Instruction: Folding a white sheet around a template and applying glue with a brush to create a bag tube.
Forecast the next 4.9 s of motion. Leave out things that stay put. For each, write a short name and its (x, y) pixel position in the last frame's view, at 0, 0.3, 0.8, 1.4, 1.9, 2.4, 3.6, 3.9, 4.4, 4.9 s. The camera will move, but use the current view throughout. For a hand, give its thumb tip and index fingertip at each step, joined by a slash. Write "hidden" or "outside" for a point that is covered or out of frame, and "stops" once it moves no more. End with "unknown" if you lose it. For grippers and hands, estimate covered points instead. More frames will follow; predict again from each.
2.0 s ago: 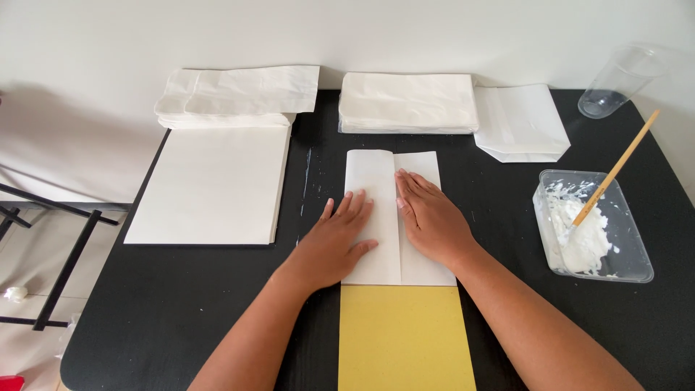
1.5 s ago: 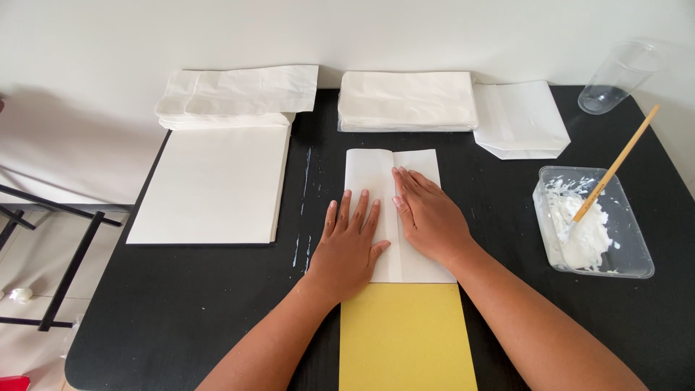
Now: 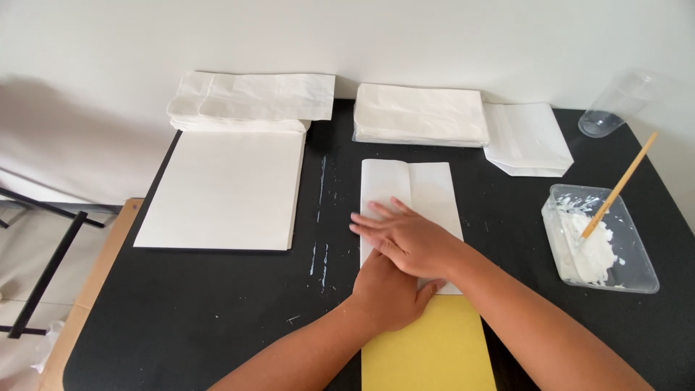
left hand: (437, 283)/(432, 249) (442, 281)/(427, 236) (441, 281)/(426, 231) (442, 277)/(440, 242) (455, 315)/(460, 282) (438, 295)/(430, 256) (438, 284)/(417, 229) (451, 306)/(434, 237) (450, 310)/(433, 244) (447, 304)/(429, 239)
right hand: (373, 236)/(349, 228) (358, 196)/(348, 181) (351, 169)/(347, 152) (419, 205)/(401, 187) (416, 212)/(403, 187) (418, 213)/(405, 188) (417, 213)/(402, 190) (421, 210)/(403, 188) (396, 215)/(380, 189) (356, 178)/(357, 158)

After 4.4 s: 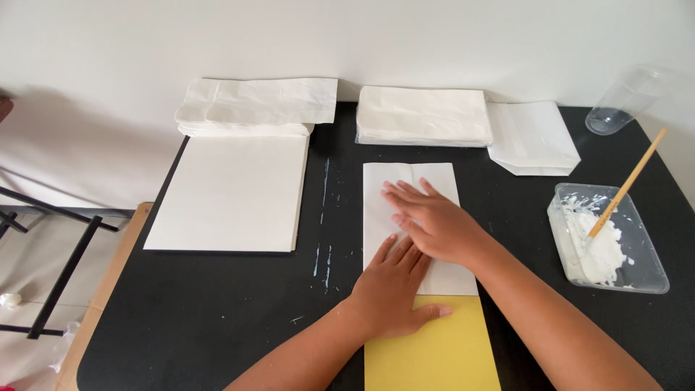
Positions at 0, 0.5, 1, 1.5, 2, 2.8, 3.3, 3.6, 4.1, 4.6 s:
left hand: (451, 310)/(435, 245) (448, 304)/(430, 239) (423, 267)/(434, 252) (437, 274)/(428, 248) (421, 259)/(392, 240) (385, 245)/(366, 217) (442, 310)/(406, 273) (420, 283)/(384, 247) (350, 253)/(358, 231) (424, 277)/(407, 233)
right hand: (397, 216)/(381, 190) (358, 180)/(359, 160) (442, 217)/(427, 201) (430, 223)/(430, 217) stops

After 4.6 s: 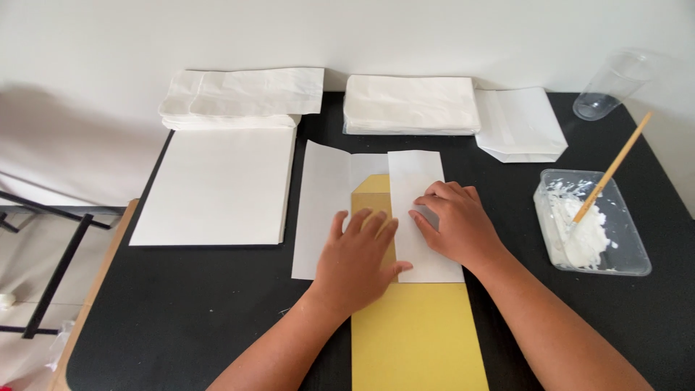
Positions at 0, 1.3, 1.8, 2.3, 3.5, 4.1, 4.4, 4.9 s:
white paper sheet with folded flaps: (393, 213) (403, 212) stops
wooden glue brush: (611, 171) (611, 171) (661, 161) outside outside outside outside outside
left hand: (409, 266)/(392, 223) (418, 268)/(405, 229) (417, 264)/(405, 226) (405, 246)/(381, 215) (392, 238)/(362, 209) (400, 246)/(373, 212) (405, 251)/(382, 215) (401, 249)/(380, 214)
right hand: (415, 215)/(416, 206) (647, 160)/(632, 168) (654, 152)/(648, 148) (676, 142)/(670, 148) (677, 145)/(665, 150) (684, 146)/(675, 149) (688, 147)/(681, 148) (678, 148)/(666, 155)

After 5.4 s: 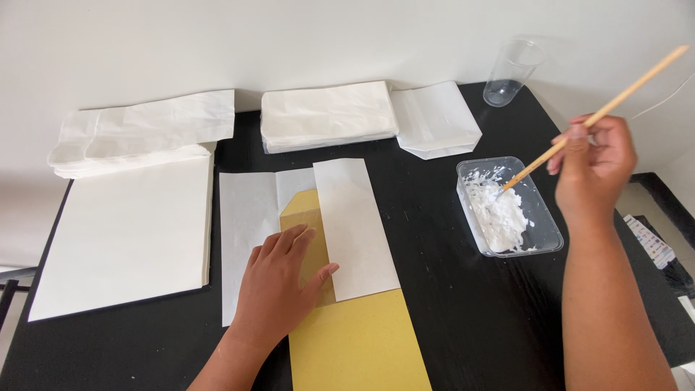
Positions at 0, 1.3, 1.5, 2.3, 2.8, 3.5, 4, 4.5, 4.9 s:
white paper sheet with folded flaps: (327, 225) (326, 226) (327, 229) (325, 228) (323, 230) (320, 229) (303, 232) stops
wooden glue brush: (589, 124) (573, 129) (588, 124) (598, 141) (568, 142) (318, 150) (268, 174) (252, 201) (249, 205)
left hand: (332, 267)/(312, 235) (336, 266)/(318, 228) (335, 266)/(331, 223) (357, 299)/(354, 262) (389, 338)/(381, 274) (384, 313)/(341, 253) (379, 308)/(342, 249) stops
right hand: (576, 121)/(573, 127) (567, 127)/(553, 129) (577, 121)/(571, 128) (625, 116)/(613, 124) (597, 115)/(588, 127) (338, 108)/(334, 104) (265, 169)/(264, 163) (246, 210)/(242, 207) (243, 213)/(239, 209)

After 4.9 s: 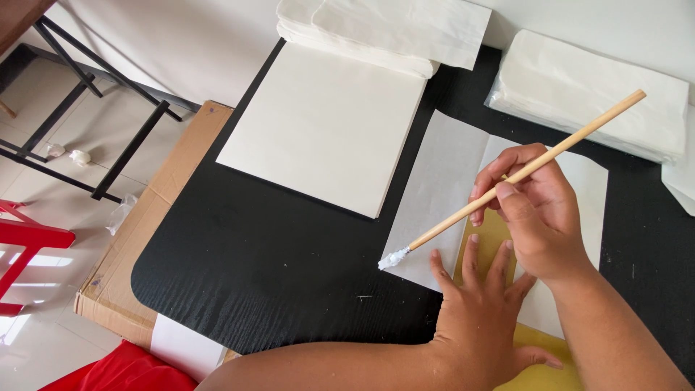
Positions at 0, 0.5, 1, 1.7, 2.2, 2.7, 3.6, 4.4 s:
wooden glue brush: (513, 179) (507, 181) (515, 177) (509, 183) (541, 174) (527, 178) (516, 168) (530, 165)
left hand: (563, 362)/(536, 267) (559, 361)/(536, 264) (560, 358)/(537, 262) (560, 360)/(533, 264) (565, 357)/(532, 263) (562, 349)/(518, 255) stops
right hand: (498, 185)/(493, 177) (491, 187)/(488, 180) (498, 181)/(496, 175) (490, 188)/(488, 185) (524, 175)/(523, 169) (505, 180)/(504, 177) (502, 164)/(504, 160) (509, 166)/(512, 158)

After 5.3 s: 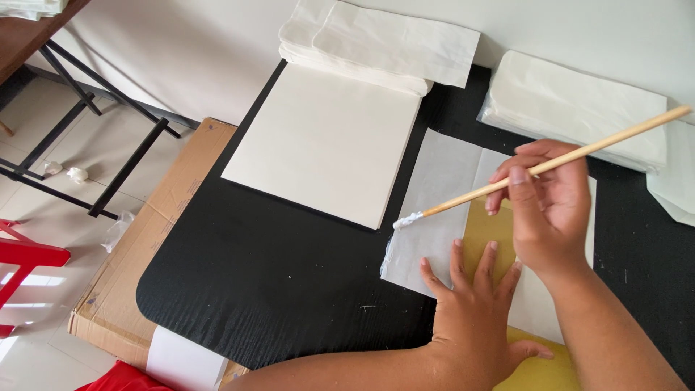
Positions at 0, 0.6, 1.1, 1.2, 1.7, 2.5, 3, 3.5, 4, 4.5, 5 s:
wooden glue brush: (542, 168) (538, 175) (534, 161) (524, 157) (494, 133) (502, 119) (517, 116) (521, 145) (516, 148) (504, 147) (528, 136)
right hand: (516, 171)/(522, 158) (517, 175)/(519, 160) (524, 149)/(532, 154) (514, 143)/(523, 149) (484, 120)/(498, 126) (488, 107)/(505, 115) (499, 106)/(517, 114) (515, 138)/(513, 133) (506, 143)/(504, 137) (489, 143)/(490, 142) (507, 134)/(514, 135)

